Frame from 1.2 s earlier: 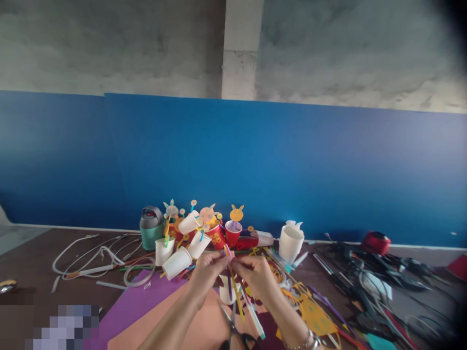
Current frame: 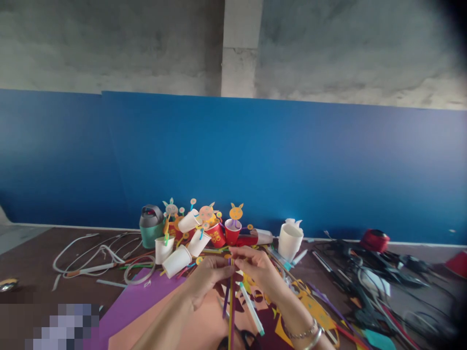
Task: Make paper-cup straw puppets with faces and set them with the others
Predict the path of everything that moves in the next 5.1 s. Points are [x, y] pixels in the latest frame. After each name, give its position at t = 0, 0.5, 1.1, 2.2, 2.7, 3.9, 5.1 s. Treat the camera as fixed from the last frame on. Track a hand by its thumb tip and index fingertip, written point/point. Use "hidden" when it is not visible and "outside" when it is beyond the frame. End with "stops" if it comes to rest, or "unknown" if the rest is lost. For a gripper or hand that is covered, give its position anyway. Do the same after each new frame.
bunch of purple, yellow and red straws: [231, 290] [232, 303] [240, 284] [238, 291] [236, 291] [234, 295] [229, 281]
left hand: [239, 265]/[241, 273] [245, 277]/[245, 286] [250, 275]/[250, 285] [248, 275]/[248, 280] [248, 274]/[249, 278] [246, 269]/[249, 280] [240, 259]/[240, 266]
right hand: [235, 259]/[227, 251] [234, 264]/[231, 266] [245, 247]/[243, 249] [242, 252]/[236, 253] [241, 253]/[236, 258] [240, 256]/[239, 262] [266, 255]/[265, 260]

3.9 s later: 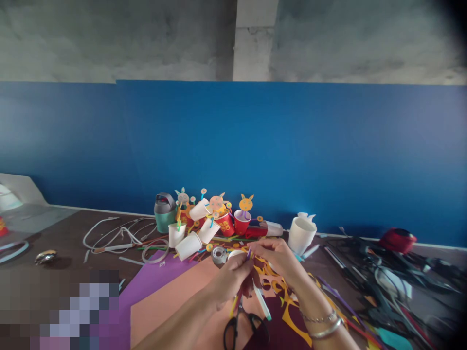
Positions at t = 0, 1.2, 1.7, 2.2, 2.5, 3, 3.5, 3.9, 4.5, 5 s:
bunch of purple, yellow and red straws: [243, 280] [238, 267] [236, 263] [233, 264] [237, 257] [225, 242] [214, 229] [212, 227] [228, 243] [233, 240]
small roll of clear tape: [220, 256] [220, 256] [220, 256] [220, 256] [220, 256] [220, 256] [220, 256] [227, 254] [256, 238] [248, 255]
plain white paper cup: [236, 258] [236, 258] [236, 258] [236, 258] [244, 267] [234, 249] [222, 238] [220, 236] [236, 261] [238, 268]
left hand: [255, 258]/[258, 268] [249, 247]/[250, 254] [246, 244]/[246, 250] [245, 247]/[245, 253] [246, 256]/[246, 264] [227, 243]/[230, 247] [213, 234]/[217, 233] [212, 232]/[214, 229] [230, 245]/[230, 252] [240, 241]/[245, 247]
right hand: [250, 245]/[249, 250] [275, 245]/[275, 251] unknown

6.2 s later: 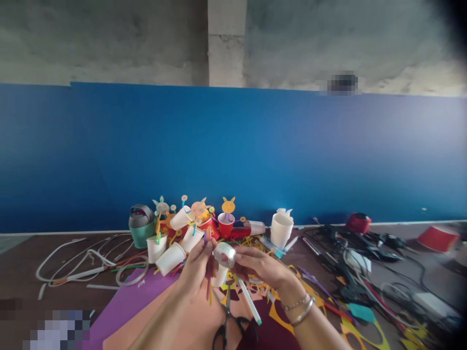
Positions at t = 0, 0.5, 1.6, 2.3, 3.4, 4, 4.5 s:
bunch of purple, yellow and red straws: [209, 261] [208, 263] [209, 255] [211, 260] [212, 249] [211, 259] [209, 249]
left hand: [214, 240]/[217, 248] [215, 241]/[219, 248] [217, 243]/[220, 251] [218, 244]/[220, 250] [219, 249]/[222, 255] [216, 243]/[220, 251] [216, 245]/[219, 252]

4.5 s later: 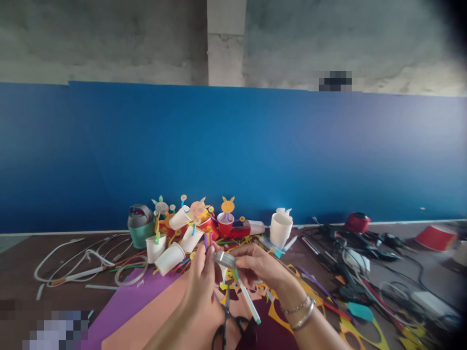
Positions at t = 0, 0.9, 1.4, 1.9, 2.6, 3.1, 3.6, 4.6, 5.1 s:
bunch of purple, yellow and red straws: [209, 249] [211, 259] [211, 248] [210, 249] [210, 255] stops
right hand: [234, 263]/[228, 267] [233, 257]/[231, 268] [234, 261]/[237, 273] [231, 261]/[229, 272] [231, 264]/[228, 271] [236, 269]/[224, 270] stops

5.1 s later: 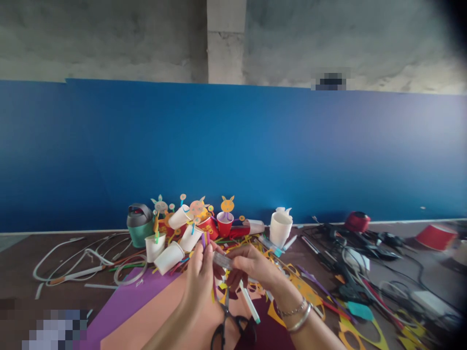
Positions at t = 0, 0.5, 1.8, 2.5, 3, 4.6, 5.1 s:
small roll of clear tape: [223, 261] [222, 259] [222, 259] [220, 259] [222, 259] [227, 250] [229, 251]
right hand: [232, 267]/[223, 273] [226, 268]/[220, 269] [224, 268]/[222, 273] [225, 269]/[219, 271] [230, 264]/[222, 271] [224, 260]/[227, 256] [225, 264]/[230, 263]

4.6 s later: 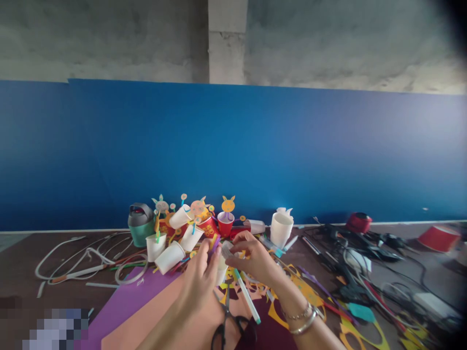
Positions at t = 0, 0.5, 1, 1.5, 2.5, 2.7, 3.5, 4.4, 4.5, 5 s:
bunch of purple, yellow and red straws: hidden [216, 256] [214, 254] [216, 254] [218, 277] [219, 278] [220, 277] [222, 260] [222, 260] [219, 256]
small roll of clear tape: [228, 250] [230, 251] [236, 254] [244, 250] hidden hidden hidden hidden hidden hidden
right hand: [225, 260]/[228, 256] [226, 264]/[230, 263] [229, 258]/[227, 245] [232, 250]/[232, 251] [234, 251]/[233, 255] [232, 258]/[231, 260] [234, 262]/[231, 266] [230, 250]/[229, 254] [230, 250]/[229, 254] [229, 261]/[226, 265]

